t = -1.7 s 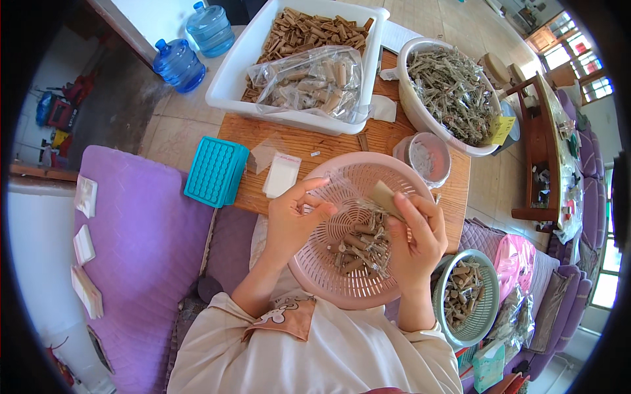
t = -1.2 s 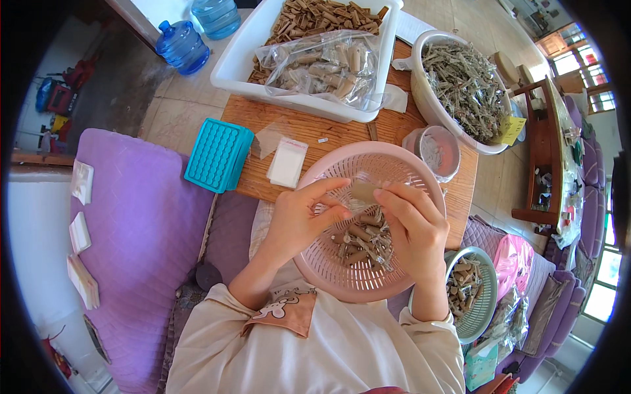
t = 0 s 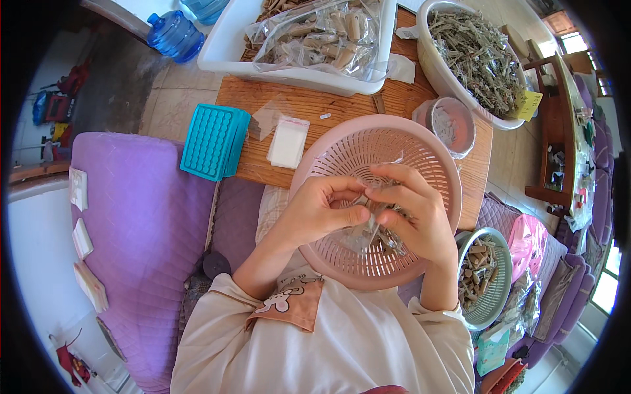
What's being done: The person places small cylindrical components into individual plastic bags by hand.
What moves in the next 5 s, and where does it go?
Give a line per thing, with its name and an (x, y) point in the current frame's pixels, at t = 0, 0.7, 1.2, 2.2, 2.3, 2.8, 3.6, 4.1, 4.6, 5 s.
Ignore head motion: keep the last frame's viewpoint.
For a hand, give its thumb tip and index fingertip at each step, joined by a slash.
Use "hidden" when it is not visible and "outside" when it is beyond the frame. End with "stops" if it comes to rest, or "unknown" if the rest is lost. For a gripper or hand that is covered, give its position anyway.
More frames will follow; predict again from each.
tan cylindrical component: hidden (373, 206) (380, 216) hidden hidden hidden (380, 215) (396, 230) (390, 227) (397, 219)
small clear plastic bag: (357, 229) (365, 206) (379, 215) (368, 188) (368, 204) (361, 215) (380, 211) (400, 227) (391, 225) (399, 214)
left hand: (368, 214)/(371, 191) (379, 223)/(371, 188) (376, 226)/(350, 210) (375, 212)/(376, 182) (371, 203)/(373, 178) (351, 167)/(349, 164) (373, 183)/(365, 187) (377, 199)/(372, 191) (378, 196)/(379, 188) (396, 201)/(369, 187)
right hand: (378, 216)/(377, 194) (366, 224)/(362, 202) (360, 226)/(364, 204) (375, 194)/(367, 169) (375, 192)/(368, 166) (372, 209)/(364, 179) (415, 194)/(378, 172) (434, 199)/(410, 209) (437, 199)/(414, 229) (440, 184)/(424, 216)

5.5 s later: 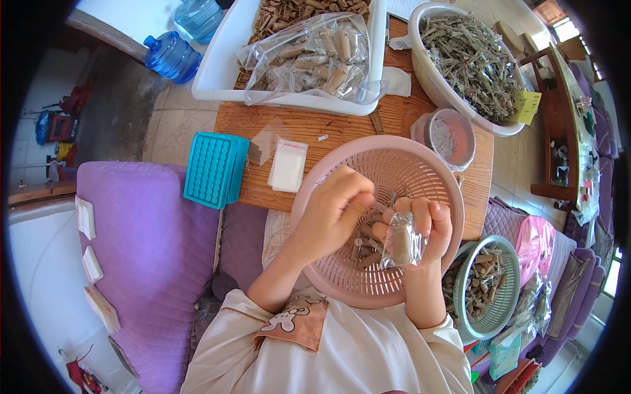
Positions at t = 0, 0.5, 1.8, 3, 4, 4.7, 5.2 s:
tan cylindrical component: (401, 244) (332, 89) hidden hidden hidden hidden hidden
small clear plastic bag: (403, 239) (332, 93) hidden hidden hidden hidden hidden
tan cylindrical component: hidden hidden hidden (371, 202) (406, 216) (393, 209) (389, 234)
small clear plastic bag: (266, 142) (266, 142) (266, 137) (368, 221) (348, 226) (345, 218) (361, 232)
left hand: (373, 199)/(366, 194) (257, 153)/(263, 151) (265, 138)/(258, 134) (365, 224)/(355, 209) (350, 227)/(341, 209) (355, 219)/(341, 198) (356, 228)/(350, 207)
right hand: (439, 199)/(428, 236) (379, 90)/(361, 84) (362, 239)/(366, 231) (385, 208)/(379, 191) (414, 226)/(414, 202) (408, 205)/(394, 198) (378, 237)/(373, 231)

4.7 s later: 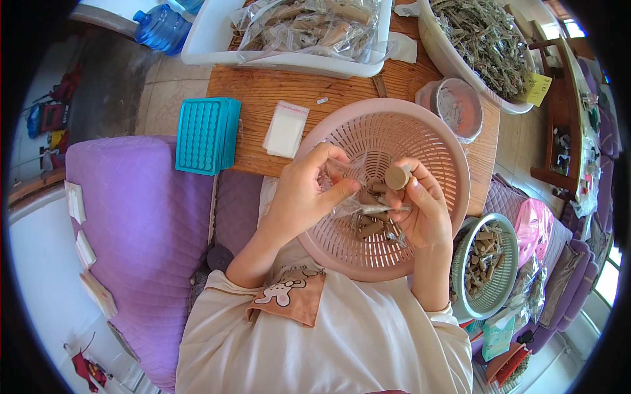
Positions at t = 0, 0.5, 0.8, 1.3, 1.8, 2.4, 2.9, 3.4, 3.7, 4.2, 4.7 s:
tan cylindrical component: (398, 177) (394, 203) (411, 216) (431, 189) (417, 167) (390, 183) (395, 182) (390, 180) (387, 179) (382, 177) hidden
small clear plastic bag: (347, 185) (363, 201) (365, 223) (373, 168) (379, 174) (369, 191) (380, 200) (388, 195) (391, 195) (387, 170) (379, 191)
left hand: (357, 186)/(342, 164) (357, 196)/(352, 173) (357, 227)/(368, 189) (352, 189)/(350, 172) (360, 191)/(361, 168) (374, 203)/(366, 173) (386, 192)/(388, 174) (384, 191)/(389, 171) (390, 191)/(397, 175) (385, 187)/(375, 149) (368, 176)/(377, 163)
right hand: (415, 174)/(399, 165) (382, 206)/(376, 200) (400, 217)/(398, 219) (448, 201)/(426, 174) (404, 176)/(408, 154) (389, 189)/(393, 172) (403, 189)/(405, 160) (380, 202)/(385, 176) (383, 203)/(388, 177) (394, 180)/(390, 156) (376, 190)/(372, 168)

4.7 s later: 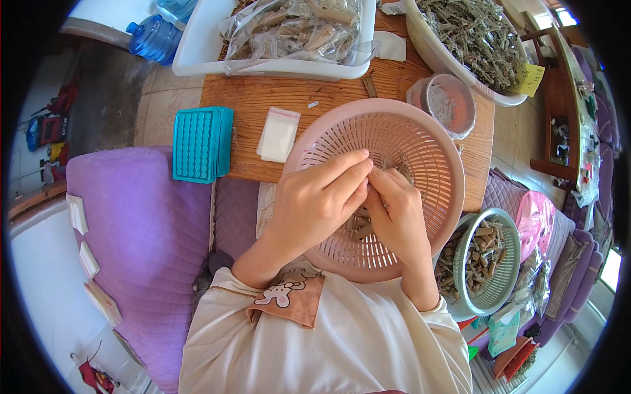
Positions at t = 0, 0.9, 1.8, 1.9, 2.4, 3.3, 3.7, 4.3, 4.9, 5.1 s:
tan cylindrical component: hidden hidden (366, 225) (378, 222) (382, 226) hidden hidden hidden hidden hidden
small clear plastic bag: (369, 192) (362, 202) (370, 219) (380, 218) (382, 221) (273, 38) hidden hidden hidden hidden
small clear plastic bag: hidden hidden hidden hidden hidden hidden (283, 131) (276, 129) (275, 125) (270, 124)
left hand: (358, 178)/(365, 164) (354, 179)/(357, 170) (359, 198)/(343, 198) (360, 195)/(343, 197) (297, 159)/(327, 189) (255, 123)/(256, 124) (271, 134)/(261, 134) (266, 131)/(259, 129) (279, 131)/(279, 130) (283, 140)/(280, 136)
right hand: (367, 191)/(361, 170) (368, 194)/(361, 175) (391, 190)/(368, 172) (395, 187)/(373, 175) (438, 199)/(398, 197) (358, 99)/(343, 67) (382, 181)/(378, 171) (369, 201)/(371, 200) (409, 165)/(386, 156) (418, 159)/(386, 152)

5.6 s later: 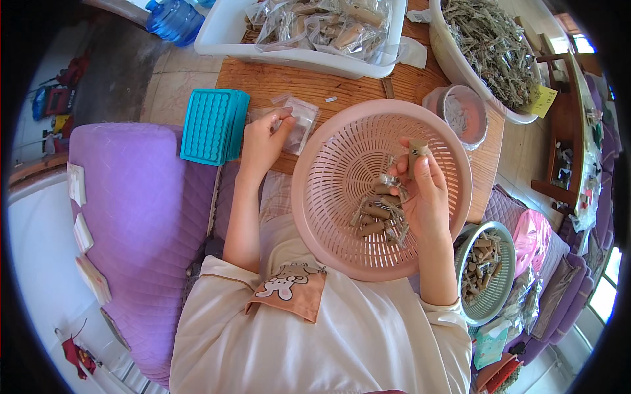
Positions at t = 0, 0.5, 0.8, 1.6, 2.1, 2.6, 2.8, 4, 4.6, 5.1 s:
tan cylindrical component: (417, 158) (380, 156) (371, 163) (398, 163) (395, 168) (377, 199) (372, 204) (368, 196) (380, 180) hidden
small clear plastic bag: (283, 118) (353, 178) (352, 174) (358, 180) (370, 186) (366, 204) (366, 216) (369, 193) (379, 179) (374, 198)
left hand: (294, 121)/(290, 118) (358, 182)/(360, 173) (351, 169)/(352, 162) (345, 185)/(346, 161) (348, 194)/(354, 165) (368, 212)/(374, 183) (372, 216)/(380, 188) (375, 186)/(378, 159) (379, 181)/(372, 151) (374, 169)/(382, 159)
right hand: (424, 155)/(403, 142) (375, 168)/(377, 134) (367, 180)/(367, 145) (402, 171)/(409, 152) (402, 172)/(406, 166) (383, 195)/(390, 183) (379, 191)/(390, 181) (379, 193)/(387, 173) (396, 178)/(391, 159) (386, 180)/(382, 164)

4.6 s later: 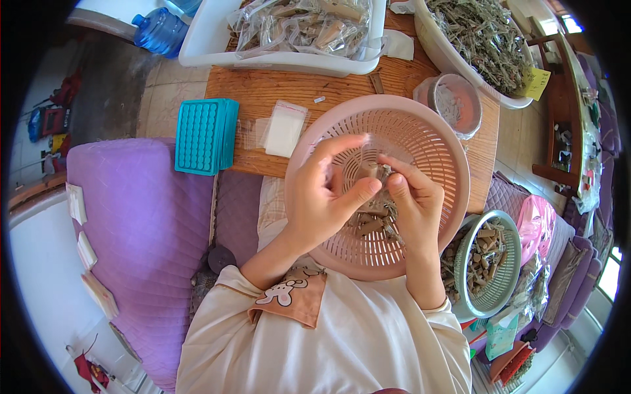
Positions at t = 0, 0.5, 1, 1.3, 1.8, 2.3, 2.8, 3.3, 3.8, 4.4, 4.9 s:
tan cylindrical component: (373, 179) hidden hidden hidden (376, 189) (385, 205) (368, 231) (321, 44) hidden hidden hidden
small clear plastic bag: (372, 177) (368, 197) (367, 205) (363, 196) (377, 188) (387, 202) (368, 229) (321, 44) hidden hidden hidden
small clear plastic bag: (254, 134) (254, 134) (254, 134) (254, 134) (254, 134) (254, 134) (254, 134) (254, 134) (254, 134) (267, 130) (263, 126)
left hand: (371, 181)/(360, 150) (365, 168)/(372, 158) (361, 165)/(368, 155) (355, 153)/(357, 147) (304, 147)/(306, 140) (359, 176)/(353, 178) (328, 191)/(323, 203) (113, 30)/(123, 27) (135, 49)/(137, 56) (275, 133)/(264, 131) (257, 129)/(249, 132)
right hand: (388, 176)/(382, 156) (379, 178)/(374, 163) (380, 184)/(377, 167) (379, 189)/(372, 171) (398, 184)/(389, 172) (405, 182)/(391, 171) (370, 187)/(390, 206) (333, 36)/(340, 40) (455, 102)/(447, 95) (419, 126)/(415, 118) (390, 171)/(396, 165)

